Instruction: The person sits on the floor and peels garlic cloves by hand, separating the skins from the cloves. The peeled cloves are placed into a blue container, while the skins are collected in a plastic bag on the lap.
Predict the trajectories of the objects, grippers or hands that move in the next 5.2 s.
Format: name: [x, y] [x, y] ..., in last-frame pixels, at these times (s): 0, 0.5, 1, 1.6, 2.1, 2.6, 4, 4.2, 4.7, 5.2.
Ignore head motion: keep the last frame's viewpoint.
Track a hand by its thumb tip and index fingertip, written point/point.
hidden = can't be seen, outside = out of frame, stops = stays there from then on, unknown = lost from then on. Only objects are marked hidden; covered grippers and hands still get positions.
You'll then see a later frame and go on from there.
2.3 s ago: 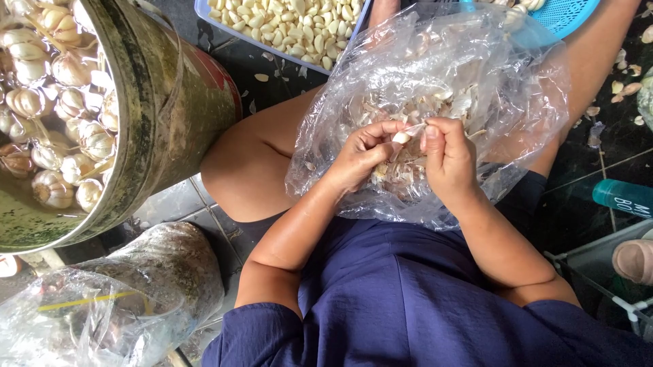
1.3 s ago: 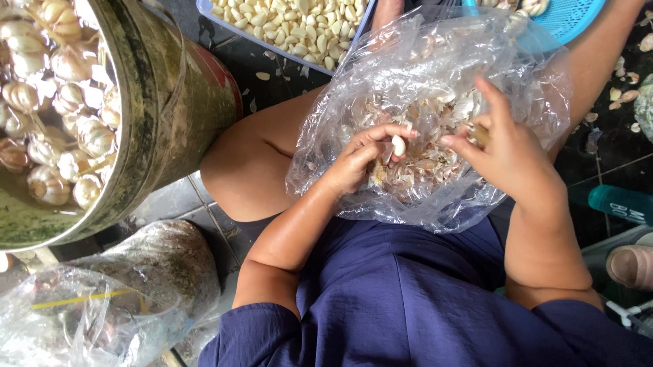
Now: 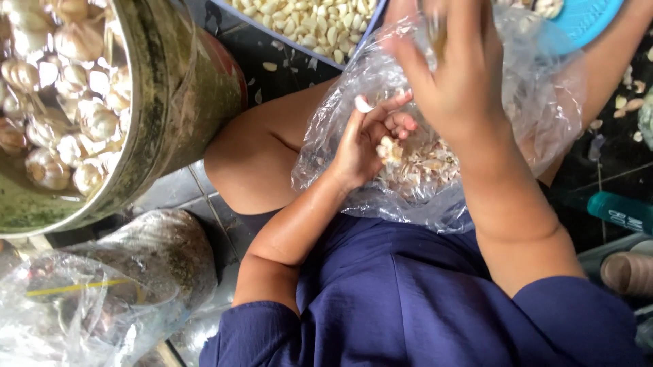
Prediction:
small knife with a tan handle: [439, 36] [437, 158] [450, 150] [472, 158] [469, 171] [440, 168] [432, 138] [432, 139] [429, 139] [437, 141]
partial garlic bulb: [389, 151] [417, 135] [410, 140] [390, 133] [397, 156] [391, 150] [382, 140] [386, 143] stops
garlic clove: hidden hidden [436, 137] [461, 140] [479, 159] [428, 136] [411, 125] [416, 130] [416, 134] [421, 137]
left hand: [354, 103]/[404, 96] [406, 138]/[427, 108] [410, 150]/[420, 125] [414, 138]/[417, 122] [427, 156]/[434, 134] [424, 149]/[422, 137] [413, 134]/[408, 129] [421, 140]/[413, 132] [424, 147]/[416, 140] [424, 146]/[422, 137]
right hand: [387, 26]/outside [415, 152]/[428, 141] [443, 145]/[437, 127] [479, 147]/[460, 132] [486, 149]/[468, 145] [433, 152]/[431, 141] [436, 138]/[433, 116] [437, 136]/[426, 119] [435, 133]/[425, 125] [445, 129]/[430, 132]

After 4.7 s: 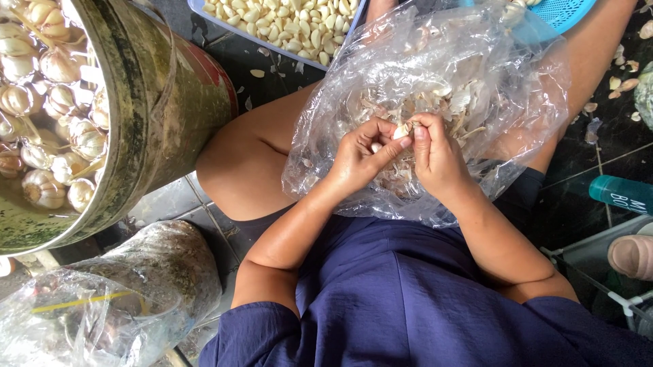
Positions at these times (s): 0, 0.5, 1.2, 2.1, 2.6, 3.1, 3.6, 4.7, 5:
small knife with a tan handle: [416, 135] [424, 136] [430, 136] [417, 143] [417, 143] [419, 139] [416, 139] [435, 136] [436, 138]
left hand: [410, 143]/[402, 137] [410, 142]/[408, 133] [402, 153]/[404, 132] [405, 142]/[399, 118] [405, 142]/[400, 119] [405, 144]/[402, 124] [398, 136]/[399, 119] [397, 136]/[405, 121] [391, 131]/[403, 121]
right hand: [421, 129]/[412, 121] [431, 124]/[417, 127] [436, 124]/[425, 127] [420, 140]/[413, 129] [421, 138]/[411, 131] [422, 130]/[412, 123] [420, 133]/[412, 122] [442, 129]/[433, 121] [443, 132]/[429, 126]

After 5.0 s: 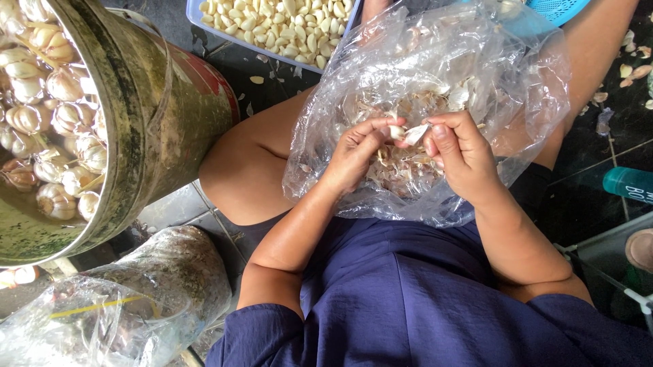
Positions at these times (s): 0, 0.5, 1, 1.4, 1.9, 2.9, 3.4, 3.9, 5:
small knife with a tan handle: [433, 135] [495, 136] [432, 138] [440, 136] [434, 147] [407, 28] [418, 131] [424, 135] [554, 128]
partial garlic bulb: hidden [370, 134] [389, 148] [385, 144] [381, 143] [387, 132] [390, 128] [400, 128] [343, 115]
left hand: [387, 130]/[399, 119] [390, 134]/[391, 107] [393, 125]/[395, 119] [385, 116]/[388, 113] [405, 145]/[404, 139] [374, 142]/[399, 103] [393, 141]/[374, 86] [400, 146]/[392, 110] [342, 119]/[353, 118]
right hand: [440, 129]/[425, 123] [509, 117]/[483, 106] [396, 142]/[418, 109] [412, 137]/[437, 111] [419, 151]/[425, 109] [372, 29]/outside [397, 136]/[394, 111] [402, 137]/[401, 112] [587, 129]/[583, 102]

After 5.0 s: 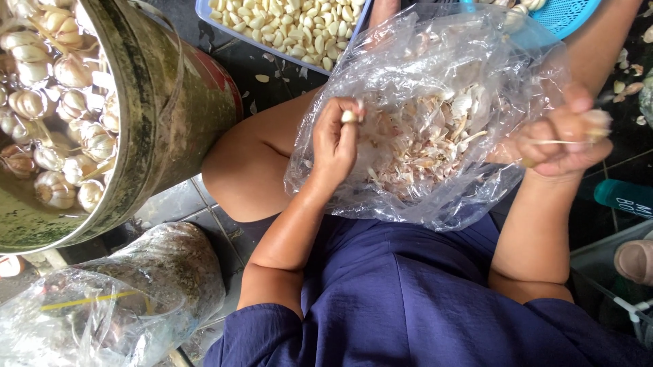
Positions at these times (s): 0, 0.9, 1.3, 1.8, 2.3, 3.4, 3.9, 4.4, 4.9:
small knife with a tan handle: [556, 138] [421, 150] [421, 141] hidden hidden [459, 108] [419, 142] [422, 137] [426, 135]
partial garlic bulb: [350, 116] [375, 143] [375, 145] [377, 151] [385, 153] [380, 147] stops
garlic clove: [595, 122] [402, 127] [407, 134] stops
left hand: [349, 120]/[360, 120] [406, 139]/[401, 115] [402, 133]/[406, 125] [408, 142]/[408, 136] [412, 149]/[408, 134] [401, 150]/[404, 124] [411, 145]/[400, 116] [401, 142]/[403, 118] [408, 148]/[404, 113]
right hand: [588, 140]/[585, 113] [427, 136]/[418, 117] [426, 139]/[415, 120] [421, 139]/[414, 129] [425, 129]/[417, 131] [470, 98]/[459, 97] [422, 142]/[416, 126] [430, 132]/[419, 123] [437, 128]/[422, 121]

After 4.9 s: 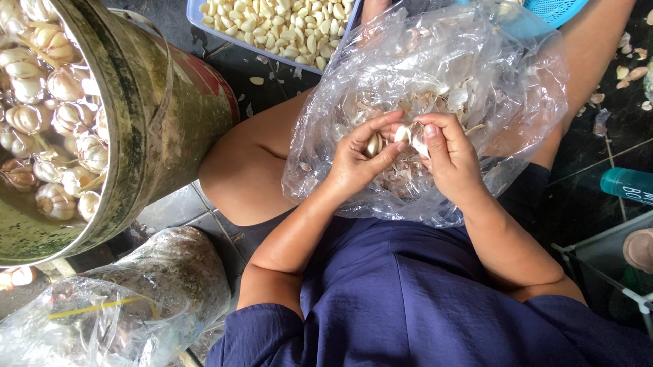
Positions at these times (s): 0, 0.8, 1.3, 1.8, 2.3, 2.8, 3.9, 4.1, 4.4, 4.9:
small knife with a tan handle: [422, 135] [422, 133] [477, 141] [466, 133] [441, 129] [405, 83] [462, 121] [483, 110] [457, 127] [436, 138]
partial garlic bulb: [373, 145] [373, 147] [372, 144] [371, 141] [370, 139] [387, 119] [355, 128] hidden hidden hidden
garlic clove: [402, 134] [402, 135] [377, 116] [378, 115] [410, 109] hidden hidden hidden hidden hidden
garlic clove: hidden hidden hidden hidden hidden hidden [435, 115] [458, 96] [430, 119] [398, 128]
left hand: [405, 149]/[399, 113] [405, 148]/[402, 121] [374, 116]/[380, 107] [374, 117]/[380, 106] [372, 120]/[385, 102] [387, 125]/[367, 86] [347, 120]/[360, 115] [304, 125]/[309, 118] [412, 147]/[411, 130] [390, 128]/[391, 109]
right hand: [433, 127]/[418, 121] [428, 126]/[416, 122] [487, 136]/[473, 130] [468, 124]/[449, 116] [412, 115]/[414, 100] [375, 76]/[386, 60] [439, 108]/[453, 106] [467, 85]/[483, 86] [437, 110]/[448, 115] [438, 133]/[435, 116]

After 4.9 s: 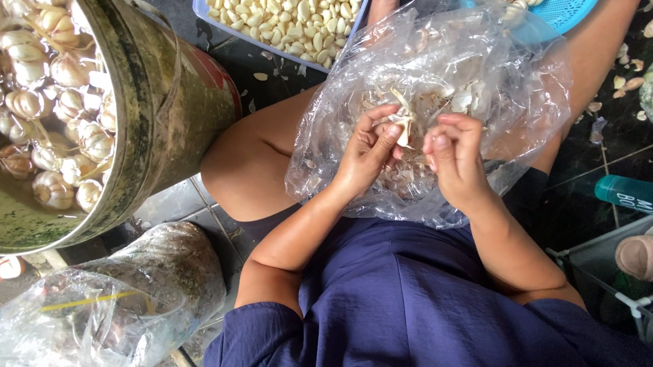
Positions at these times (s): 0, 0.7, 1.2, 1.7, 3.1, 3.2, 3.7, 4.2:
small knife with a tan handle: [439, 141] [421, 132] [424, 134] [427, 136] [419, 142] [424, 141] [419, 136] [425, 138]
garlic clove: [401, 129] [406, 132] [406, 136] [413, 137] [406, 135] [409, 135] [400, 135] [407, 133]
left hand: [394, 129]/[394, 110] [400, 139]/[402, 128] [407, 147]/[405, 134] [405, 138]/[410, 115] [410, 152]/[407, 116] [409, 151]/[407, 116] [403, 146]/[396, 111] [410, 144]/[405, 118]
right hand: [441, 135]/[439, 119] [425, 135]/[412, 119] [421, 135]/[415, 128] [435, 127]/[424, 133] [422, 145]/[419, 135] [428, 141]/[421, 134] [425, 134]/[417, 129] [433, 135]/[424, 131]

